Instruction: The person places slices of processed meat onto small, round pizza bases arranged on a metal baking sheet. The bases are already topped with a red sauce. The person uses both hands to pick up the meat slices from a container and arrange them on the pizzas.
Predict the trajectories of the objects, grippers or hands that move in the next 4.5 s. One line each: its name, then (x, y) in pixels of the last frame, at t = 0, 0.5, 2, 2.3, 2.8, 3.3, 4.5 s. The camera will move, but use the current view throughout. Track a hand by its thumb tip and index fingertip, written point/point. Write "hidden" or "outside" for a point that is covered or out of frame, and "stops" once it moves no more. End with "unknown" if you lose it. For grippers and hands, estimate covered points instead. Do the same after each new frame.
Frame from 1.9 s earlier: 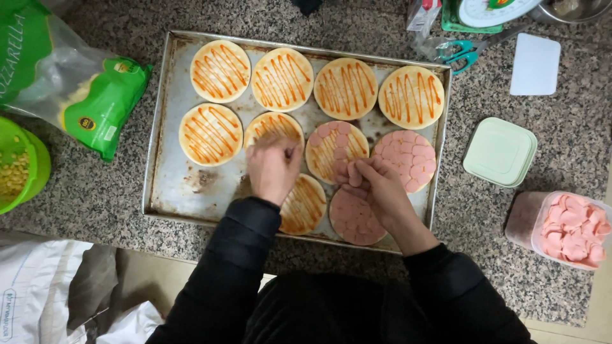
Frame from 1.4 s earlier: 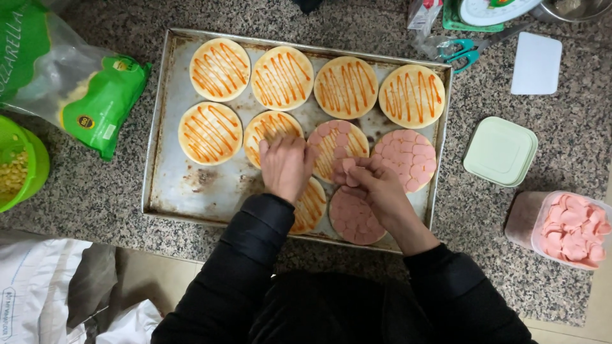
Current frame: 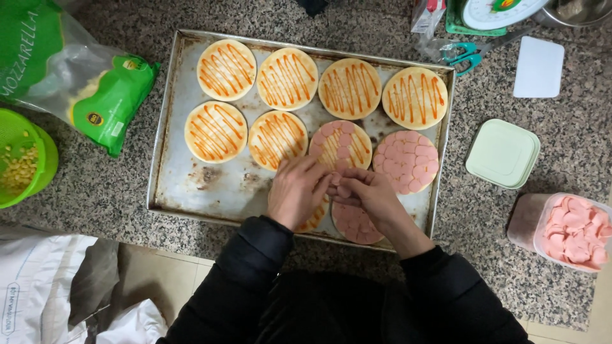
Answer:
small stack of pink meat slices: (338, 183) (340, 180) (351, 179) (354, 179) (348, 176) stops
left hand: (333, 177)/(328, 176) (315, 167)/(310, 166) (310, 165)/(306, 167) (323, 170)/(317, 169) (342, 176)/(335, 174) (354, 182)/(349, 177) (337, 174)/(332, 170)
right hand: (337, 181)/(335, 177) (342, 179)/(339, 175) (349, 178)/(345, 165) (355, 172)/(362, 162) (351, 174)/(354, 163) (349, 172)/(345, 167) (354, 165)/(350, 172)

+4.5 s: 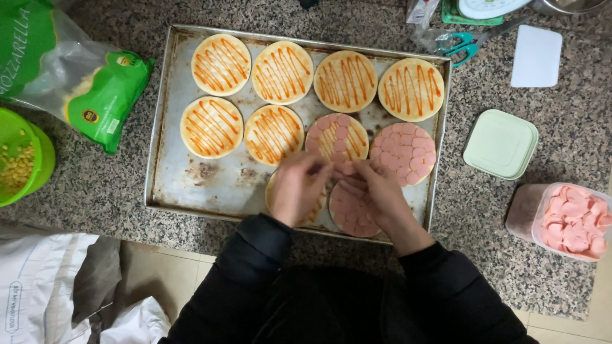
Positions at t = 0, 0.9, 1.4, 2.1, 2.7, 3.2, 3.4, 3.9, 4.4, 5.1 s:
small stack of pink meat slices: (348, 169) (359, 165) (358, 166) (348, 169) (344, 174) (356, 163) (362, 162) (360, 160) (358, 160) hidden
round pink meat slice: hidden hidden hidden hidden (341, 173) (323, 131) (333, 124) stops
left hand: (334, 168)/(329, 164) (330, 171)/(323, 171) (327, 164)/(320, 165) (328, 169)/(326, 167) (335, 171)/(335, 172) (326, 136)/(321, 136) (337, 131)/(334, 130) (334, 122)/(326, 126) (361, 156)/(353, 153) (332, 140)/(327, 141)
right hand: (351, 159)/(347, 166) (367, 154)/(362, 162) (364, 158)/(359, 163) (356, 164)/(350, 165) (347, 167)/(340, 170) (359, 158)/(358, 159) (363, 159)/(363, 153) (364, 157)/(362, 153) (359, 157)/(357, 155) (357, 161)/(350, 159)

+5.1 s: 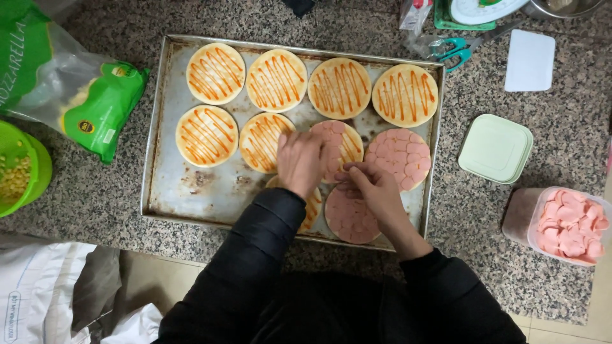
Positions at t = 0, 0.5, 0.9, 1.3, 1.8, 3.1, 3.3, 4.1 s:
small stack of pink meat slices: hidden hidden hidden hidden (579, 225) (600, 202) (577, 205) (404, 191)
left hand: (326, 147)/(321, 148) (321, 147)/(316, 144) (318, 155)/(310, 164) (373, 179)/(364, 184) (499, 235)/(496, 232) unknown
right hand: (350, 168)/(343, 166) (349, 168)/(341, 168) (362, 174)/(352, 172) (458, 183)/(447, 179) (589, 216)/(592, 209) outside/(603, 200) (599, 205)/(577, 200) (409, 185)/(395, 184)

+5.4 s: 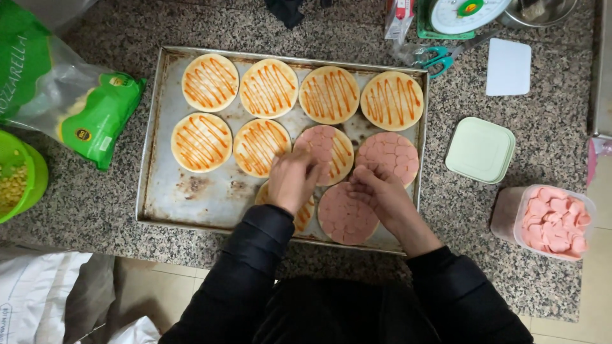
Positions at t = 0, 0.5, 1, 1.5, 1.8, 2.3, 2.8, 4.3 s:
small stack of pink meat slices: (360, 173) (354, 172) (339, 176) (346, 174) (338, 172) (342, 173) (341, 177) (346, 169)
left hand: (322, 167)/(316, 168) (312, 158)/(306, 160) (332, 173)/(327, 169) (314, 147)/(309, 149) (307, 144)/(302, 146) (340, 171)/(335, 166) (339, 174)/(335, 172) (310, 157)/(305, 154)
right hand: (356, 168)/(357, 172) (354, 170)/(352, 172) (338, 175)/(333, 173) (345, 179)/(342, 166) (345, 174)/(338, 168) (344, 173)/(342, 169) (345, 171)/(340, 175) (354, 167)/(349, 167)

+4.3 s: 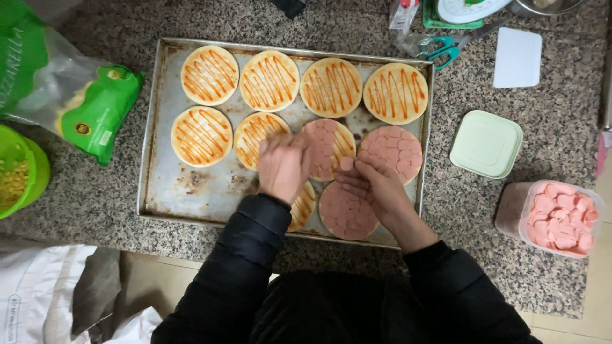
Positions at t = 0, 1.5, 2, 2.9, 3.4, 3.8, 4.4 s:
small stack of pink meat slices: hidden hidden hidden (591, 251) (584, 232) (453, 205) (386, 181)
left hand: (311, 152)/(306, 149) (337, 124)/(330, 122) (365, 149)/(360, 146) (471, 231)/(466, 220) (479, 240)/(473, 228) (468, 223)/(475, 212) (388, 183)/(384, 179)
right hand: (356, 162)/(351, 162) (372, 159)/(362, 158) (392, 164)/(381, 166) (577, 269)/(584, 252) (590, 234)/(589, 225) (463, 200)/(446, 201) (385, 171)/(376, 181)

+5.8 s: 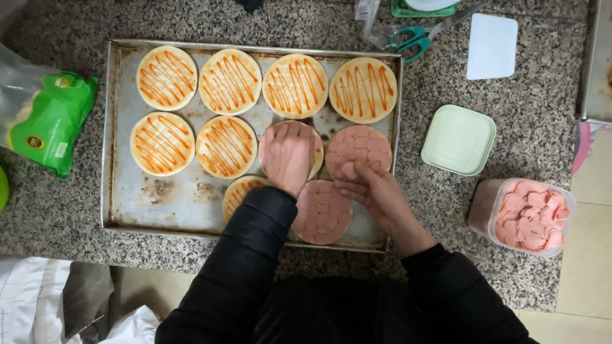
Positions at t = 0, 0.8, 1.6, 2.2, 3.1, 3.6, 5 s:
small stack of pink meat slices: (350, 170) (339, 183) (347, 173) (344, 176) (342, 178) stops
left hand: (313, 137)/(305, 138) (334, 179)/(334, 179) (321, 154)/(312, 155) (337, 174)/(333, 169) (313, 171)/(311, 170) (311, 167)/(304, 164) (312, 167)/(300, 154)
right hand: (355, 162)/(348, 170) (338, 174)/(332, 180) (348, 167)/(346, 166) (348, 165)/(345, 170) (343, 174)/(343, 172) (343, 176)/(343, 173) (344, 176)/(339, 175)

